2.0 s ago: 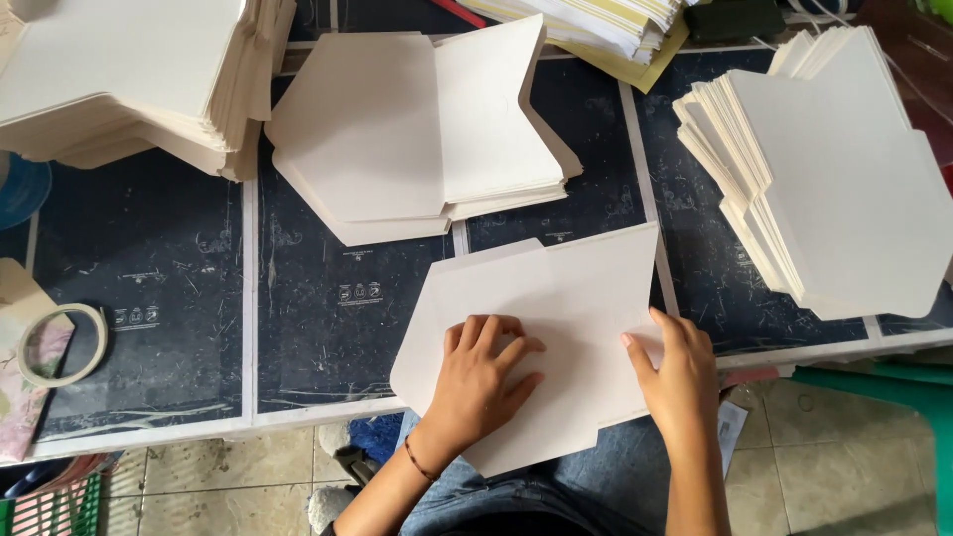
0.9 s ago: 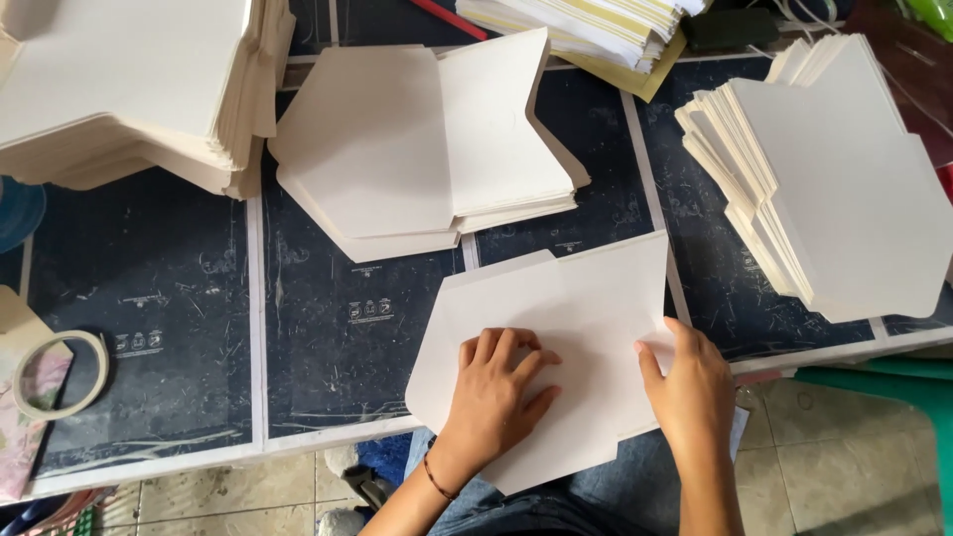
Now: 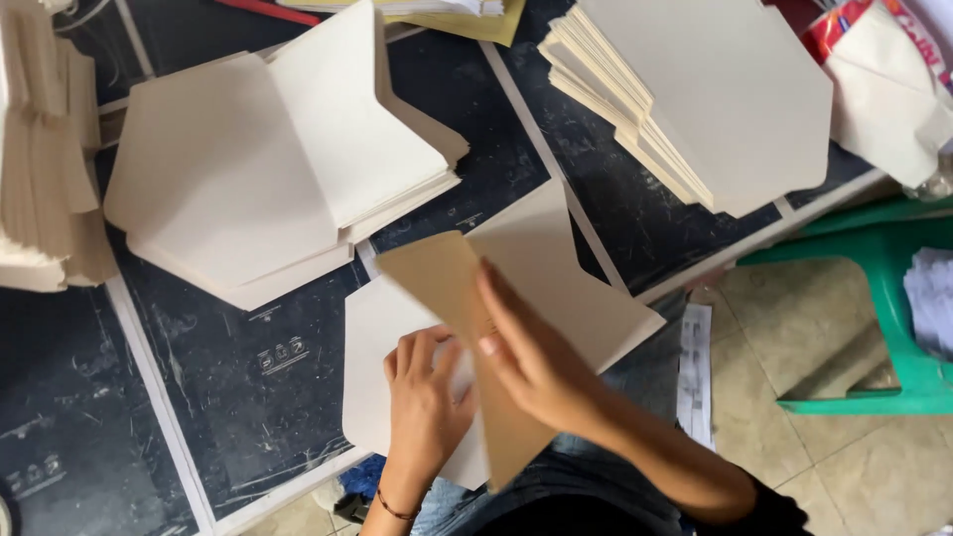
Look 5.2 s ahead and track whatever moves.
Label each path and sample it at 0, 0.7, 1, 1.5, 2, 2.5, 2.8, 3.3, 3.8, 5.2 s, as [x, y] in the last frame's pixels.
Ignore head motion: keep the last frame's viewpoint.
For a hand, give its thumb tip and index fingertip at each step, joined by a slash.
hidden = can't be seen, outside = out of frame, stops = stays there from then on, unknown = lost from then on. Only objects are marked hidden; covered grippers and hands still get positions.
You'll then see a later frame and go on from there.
bunch of cream envelope blanks: [476, 342] [479, 340] [463, 345] [459, 342] [448, 342] [447, 340] [452, 347] [438, 369] [440, 362] [479, 363]
left hand: [470, 366]/[469, 340] [504, 362]/[503, 311] [492, 365]/[498, 322] [486, 368]/[490, 324] [483, 372]/[489, 326] [400, 383]/[381, 345] [489, 364]/[491, 312] [483, 395]/[501, 344] [472, 393]/[490, 338] [447, 401]/[440, 351]
right hand: [487, 342]/[487, 273] [582, 290]/[589, 258] [586, 290]/[592, 261] [594, 286]/[607, 263] [524, 291]/[496, 247] [449, 346]/[440, 298] [543, 297]/[537, 265] [576, 291]/[593, 264] [594, 288]/[585, 265] [682, 393]/[617, 344]

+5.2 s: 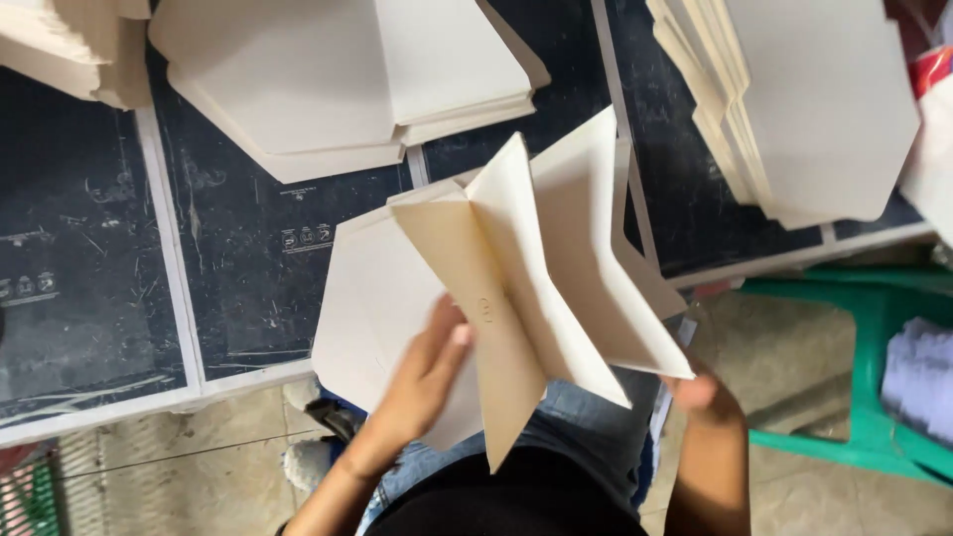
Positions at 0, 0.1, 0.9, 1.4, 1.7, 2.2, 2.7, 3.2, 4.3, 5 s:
bunch of cream envelope blanks: [491, 305] [542, 281] [355, 51] stops
bunch of cream envelope blanks: hidden hidden [528, 267] [522, 264] [518, 265] [501, 274] [496, 273] [489, 284] [476, 284] [459, 296]
left hand: [464, 328]/[462, 282] [523, 328]/[517, 263] [484, 324]/[491, 289] [506, 312]/[511, 274] [506, 314]/[511, 275] [490, 304]/[480, 256] [523, 306]/[519, 239] [504, 327]/[526, 275] [502, 309]/[534, 257] [478, 333]/[488, 296]
right hand: [681, 381]/[626, 324] [614, 432]/[592, 321] [600, 128]/[665, 38] [605, 256]/[626, 235] [626, 254]/[638, 237] [523, 267]/[535, 199] [542, 268]/[533, 228] [600, 265]/[628, 239] [546, 270]/[544, 226] [632, 260]/[640, 247]

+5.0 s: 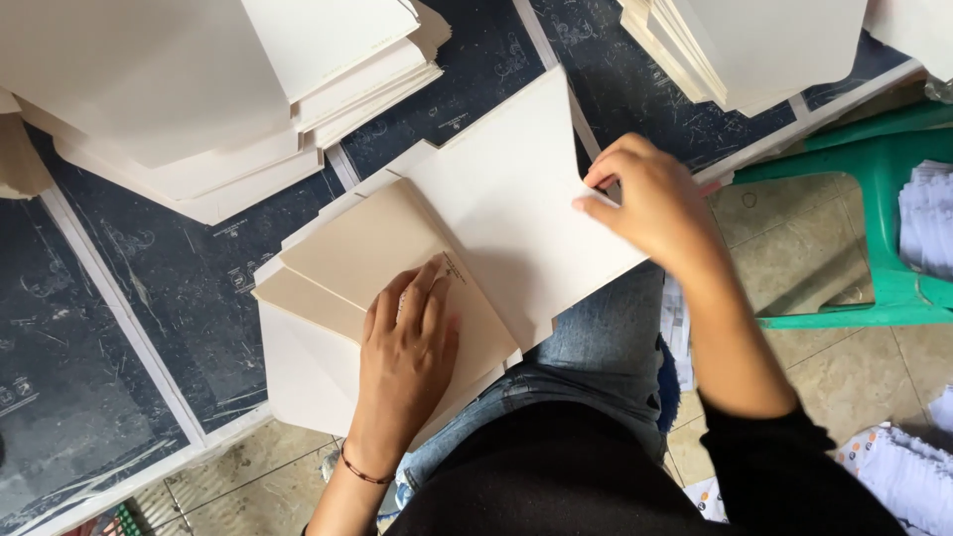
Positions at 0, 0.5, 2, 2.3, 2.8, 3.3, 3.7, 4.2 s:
bunch of cream envelope blanks: [417, 290] [424, 286] [418, 278] [394, 293] [395, 297] [395, 294] [393, 298] [401, 286]
left hand: [447, 321]/[445, 282] [455, 320]/[439, 281] [498, 302]/[515, 259] [466, 309]/[483, 276] [462, 299]/[457, 269] [343, 281]/[361, 238] [482, 318]/[449, 238] [492, 309]/[513, 270]
right hand: [585, 204]/[590, 188] [480, 247]/[464, 171] [564, 227]/[580, 195] [564, 226]/[581, 199] [575, 188]/[566, 205] [447, 273]/[425, 223] [452, 265]/[437, 218] [575, 210]/[582, 189]

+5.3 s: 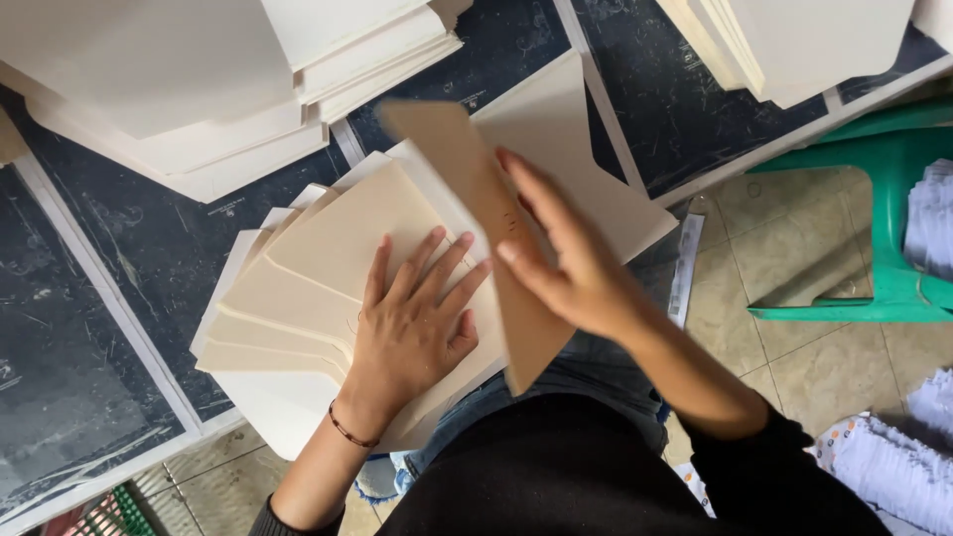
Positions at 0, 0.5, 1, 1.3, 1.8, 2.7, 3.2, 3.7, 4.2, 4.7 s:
bunch of cream envelope blanks: [395, 290] [382, 284] [472, 278] [433, 256] [540, 215] [286, 19] stops
bunch of cream envelope blanks: hidden hidden hidden hidden [501, 235] [501, 235] [489, 231] [497, 238] [472, 238] [471, 244]
left hand: [465, 308]/[480, 265] [266, 379]/[242, 276] unknown
right hand: [500, 241]/[502, 160] [461, 262]/[448, 199] [654, 389]/[567, 244] [570, 419]/[564, 256] [553, 303]/[562, 253] [574, 143]/[588, 93] [589, 197]/[607, 165] [518, 210]/[517, 140] [427, 270]/[442, 194] [576, 199]/[595, 161]

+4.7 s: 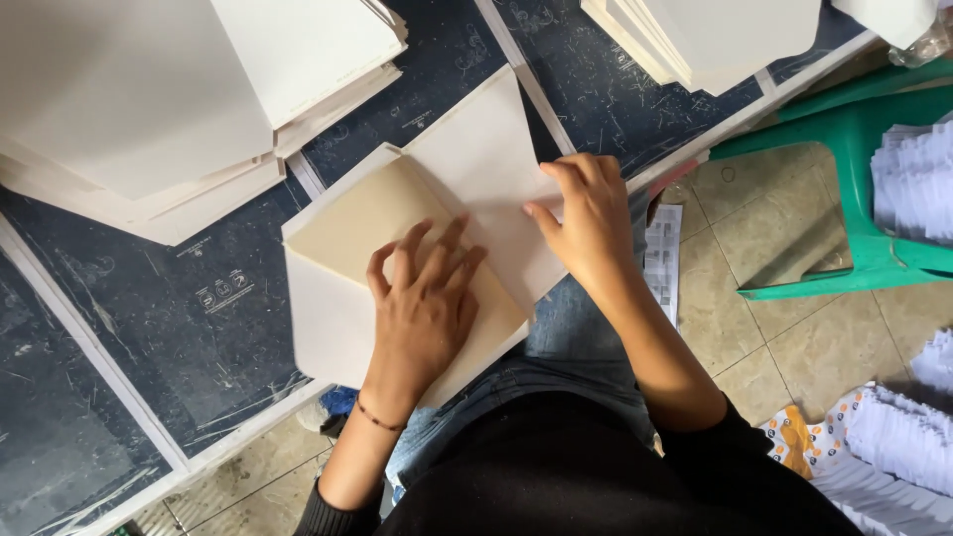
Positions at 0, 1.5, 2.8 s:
bunch of cream envelope blanks: [432, 261] [402, 276] [393, 278]
left hand: [457, 289]/[477, 255] [459, 314]/[446, 248] [427, 319]/[376, 270]
right hand: [532, 207]/[544, 169] [455, 241]/[431, 200] [420, 270]/[399, 196]

